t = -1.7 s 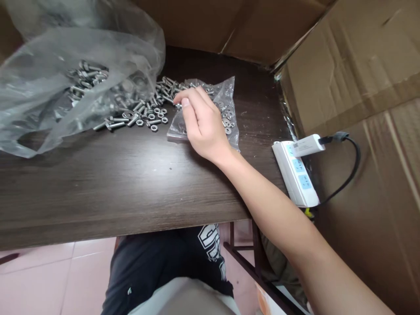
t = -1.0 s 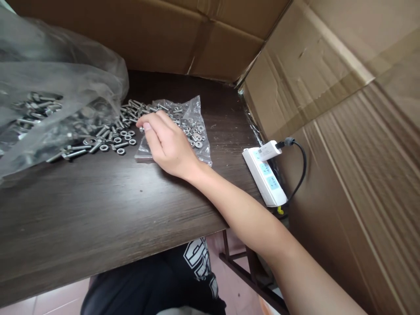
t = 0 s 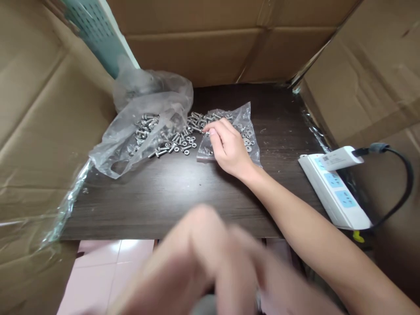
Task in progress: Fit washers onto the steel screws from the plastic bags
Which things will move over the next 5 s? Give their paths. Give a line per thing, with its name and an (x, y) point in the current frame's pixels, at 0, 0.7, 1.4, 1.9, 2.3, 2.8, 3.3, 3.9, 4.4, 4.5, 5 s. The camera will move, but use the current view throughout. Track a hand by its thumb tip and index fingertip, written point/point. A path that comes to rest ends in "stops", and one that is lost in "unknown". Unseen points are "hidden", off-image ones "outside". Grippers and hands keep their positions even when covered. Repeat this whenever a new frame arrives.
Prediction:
left hand: (236, 229)/(236, 205) (206, 138)/(212, 131) (202, 139)/(204, 137) stops
right hand: (211, 128)/(202, 135) (210, 131)/(204, 118) (206, 134)/(201, 132) (210, 133)/(205, 122) (209, 135)/(206, 119) (208, 137)/(203, 123) (210, 134)/(207, 123) (208, 136)/(204, 121) (211, 132)/(207, 121) (212, 131)/(207, 121) (211, 132)/(209, 113)

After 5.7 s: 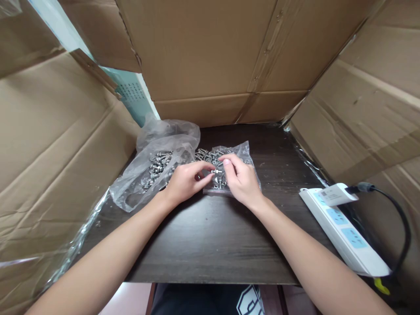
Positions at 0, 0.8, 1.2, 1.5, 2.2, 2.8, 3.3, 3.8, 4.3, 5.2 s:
right hand: (221, 165)/(217, 158) (220, 166)/(215, 162) (216, 170)/(214, 159) (217, 167)/(214, 162) (217, 168)/(212, 164) (218, 175)/(215, 154) (216, 175)/(214, 155) (218, 168)/(214, 161) (217, 172)/(213, 160) (218, 168)/(214, 160)

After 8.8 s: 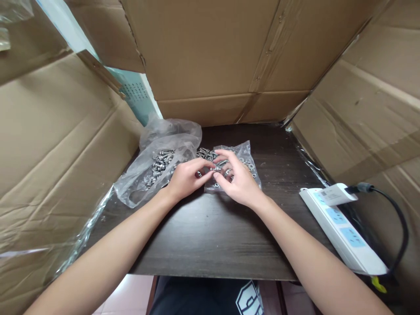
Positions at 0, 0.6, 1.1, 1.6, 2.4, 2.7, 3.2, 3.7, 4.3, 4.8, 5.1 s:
right hand: (217, 170)/(213, 156) (218, 170)/(213, 156) (220, 167)/(214, 163) (218, 171)/(213, 157) (217, 168)/(215, 168) (215, 173)/(212, 162) (219, 168)/(215, 161) (218, 167)/(213, 164) (221, 165)/(216, 160) (217, 172)/(214, 157) (216, 172)/(212, 159)

